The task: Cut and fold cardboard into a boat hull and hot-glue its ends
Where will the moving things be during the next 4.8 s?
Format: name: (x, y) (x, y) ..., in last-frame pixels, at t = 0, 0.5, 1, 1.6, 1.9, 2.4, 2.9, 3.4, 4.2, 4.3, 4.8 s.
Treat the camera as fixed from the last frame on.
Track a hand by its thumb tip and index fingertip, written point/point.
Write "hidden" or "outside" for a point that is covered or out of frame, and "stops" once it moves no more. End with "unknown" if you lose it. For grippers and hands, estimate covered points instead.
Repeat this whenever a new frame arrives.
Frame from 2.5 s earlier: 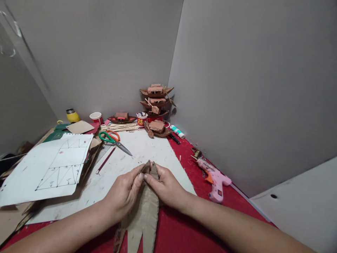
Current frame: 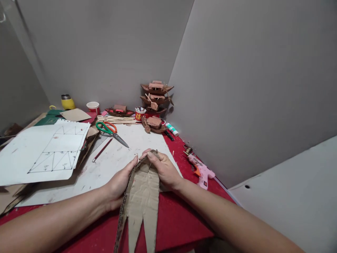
brown cardboard hull cutout: (141, 195) (143, 199) (143, 189) (144, 198) (137, 183) (139, 183) (140, 186) (140, 192) (140, 183) (140, 183) (140, 188)
left hand: (140, 156)/(157, 163) (143, 159)/(155, 162) (137, 163)/(148, 171) (141, 175)/(137, 182) (132, 162)/(134, 166) (134, 167)/(134, 169) (134, 168)/(134, 178) (132, 174)/(130, 179) (134, 170)/(130, 183) (134, 173)/(130, 186) (133, 177)/(128, 188)
right hand: (148, 153)/(142, 161) (148, 154)/(143, 161) (153, 148)/(147, 154) (146, 159)/(145, 165) (142, 169)/(135, 162) (143, 176)/(133, 169) (144, 173)/(134, 168) (146, 177)/(136, 173) (145, 176)/(136, 169) (145, 177)/(135, 171) (143, 182)/(133, 174)

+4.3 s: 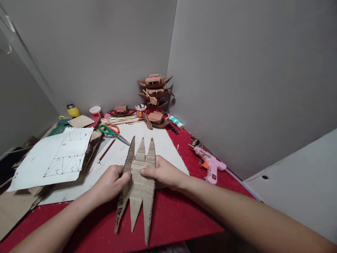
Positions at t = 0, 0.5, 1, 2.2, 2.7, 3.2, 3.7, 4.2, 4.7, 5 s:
brown cardboard hull cutout: (139, 181) (139, 185) (140, 190) (144, 192) (142, 185) (139, 194) (133, 179) (138, 178) (137, 181) (138, 181)
left hand: (133, 171)/(130, 184) (132, 175)/(129, 186) (133, 180)/(131, 188) (133, 184)/(134, 188) (135, 172)/(127, 183) (133, 178)/(124, 190) (129, 172)/(126, 183) (133, 179)/(129, 186) (133, 172)/(132, 185) (134, 175)/(127, 185)
right hand: (142, 175)/(133, 170) (141, 179)/(132, 173) (142, 182)/(133, 178) (141, 179)/(133, 176) (139, 170)/(132, 165) (135, 175)/(129, 174) (133, 180)/(128, 173) (137, 178)/(132, 176) (133, 175)/(129, 172) (134, 176)/(131, 174)

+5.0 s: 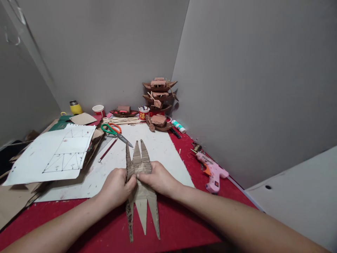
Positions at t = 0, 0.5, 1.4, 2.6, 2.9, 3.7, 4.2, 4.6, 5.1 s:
brown cardboard hull cutout: (140, 183) (140, 176) (139, 169) (139, 179) (143, 193) (144, 200) (138, 202) (141, 201) (139, 202)
left hand: (136, 176)/(128, 186) (137, 176)/(136, 184) (137, 178)/(135, 187) (136, 175)/(136, 182) (142, 178)/(143, 186) (133, 176)/(133, 176) (132, 170)/(143, 173) (136, 168)/(136, 182) (136, 164)/(147, 159)
right hand: (137, 177)/(134, 176) (142, 183)/(132, 173) (138, 181)/(132, 173) (140, 177)/(133, 176) (140, 170)/(135, 168) (138, 175)/(132, 170) (136, 174)/(131, 172) (137, 175)/(137, 178) (136, 174)/(137, 180)

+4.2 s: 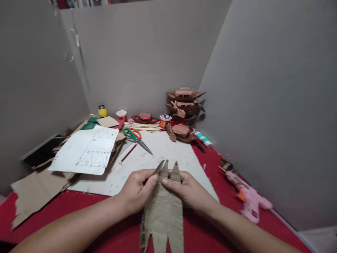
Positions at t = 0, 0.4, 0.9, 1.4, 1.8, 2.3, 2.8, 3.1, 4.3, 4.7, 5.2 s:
brown cardboard hull cutout: (163, 209) (166, 210) (164, 209) (166, 212) (167, 212) (169, 214) (163, 207) (167, 212) (163, 208) (164, 211) (167, 212)
left hand: (159, 176)/(168, 181) (162, 175)/(160, 189) (162, 171)/(173, 168) (163, 172)/(170, 169) (165, 172)/(171, 165) (166, 175)/(169, 163) (161, 176)/(164, 180) (161, 184)/(163, 189) (159, 181)/(163, 183) (161, 178)/(160, 189) (166, 177)/(171, 179)
right hand: (162, 181)/(154, 178) (163, 182)/(160, 185) (162, 180)/(161, 187) (165, 173)/(161, 184) (169, 169)/(161, 179) (169, 171)/(164, 179) (165, 180)/(161, 179) (167, 184)/(165, 184) (165, 182)/(163, 183) (166, 183)/(167, 186) (166, 183)/(170, 188)

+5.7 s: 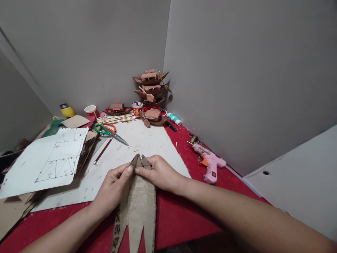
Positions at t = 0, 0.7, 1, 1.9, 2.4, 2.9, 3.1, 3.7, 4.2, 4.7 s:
brown cardboard hull cutout: (138, 202) (141, 202) (140, 203) (139, 208) (138, 205) (239, 190) (258, 164) (145, 199) (142, 205) (144, 208)
left hand: (136, 167)/(144, 170) (136, 169)/(144, 166) (136, 170)/(142, 167) (135, 172)/(143, 169) (131, 168)/(138, 173) (127, 166)/(141, 180) (130, 168)/(142, 181) (128, 168)/(134, 186) (138, 180)/(137, 191) (136, 183)/(130, 193)
right hand: (135, 172)/(138, 178) (136, 165)/(144, 172) (135, 164)/(145, 171) (134, 164)/(132, 169) (136, 159)/(141, 169) (156, 136)/(156, 142) (166, 130)/(167, 133) (142, 155)/(148, 165) (137, 164)/(142, 174) (138, 165)/(143, 176)

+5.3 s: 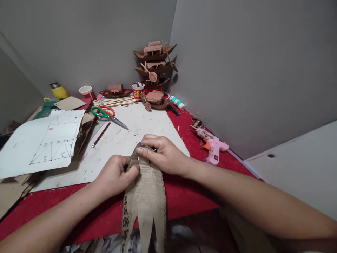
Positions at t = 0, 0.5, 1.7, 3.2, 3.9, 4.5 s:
brown cardboard hull cutout: (145, 193) (145, 195) (145, 183) (145, 179) (144, 185) (145, 187)
right hand: (138, 150)/(145, 160) (137, 152)/(141, 162) (141, 142)/(148, 152) (143, 138)/(150, 147) (140, 144)/(148, 154) (140, 145)/(145, 155)

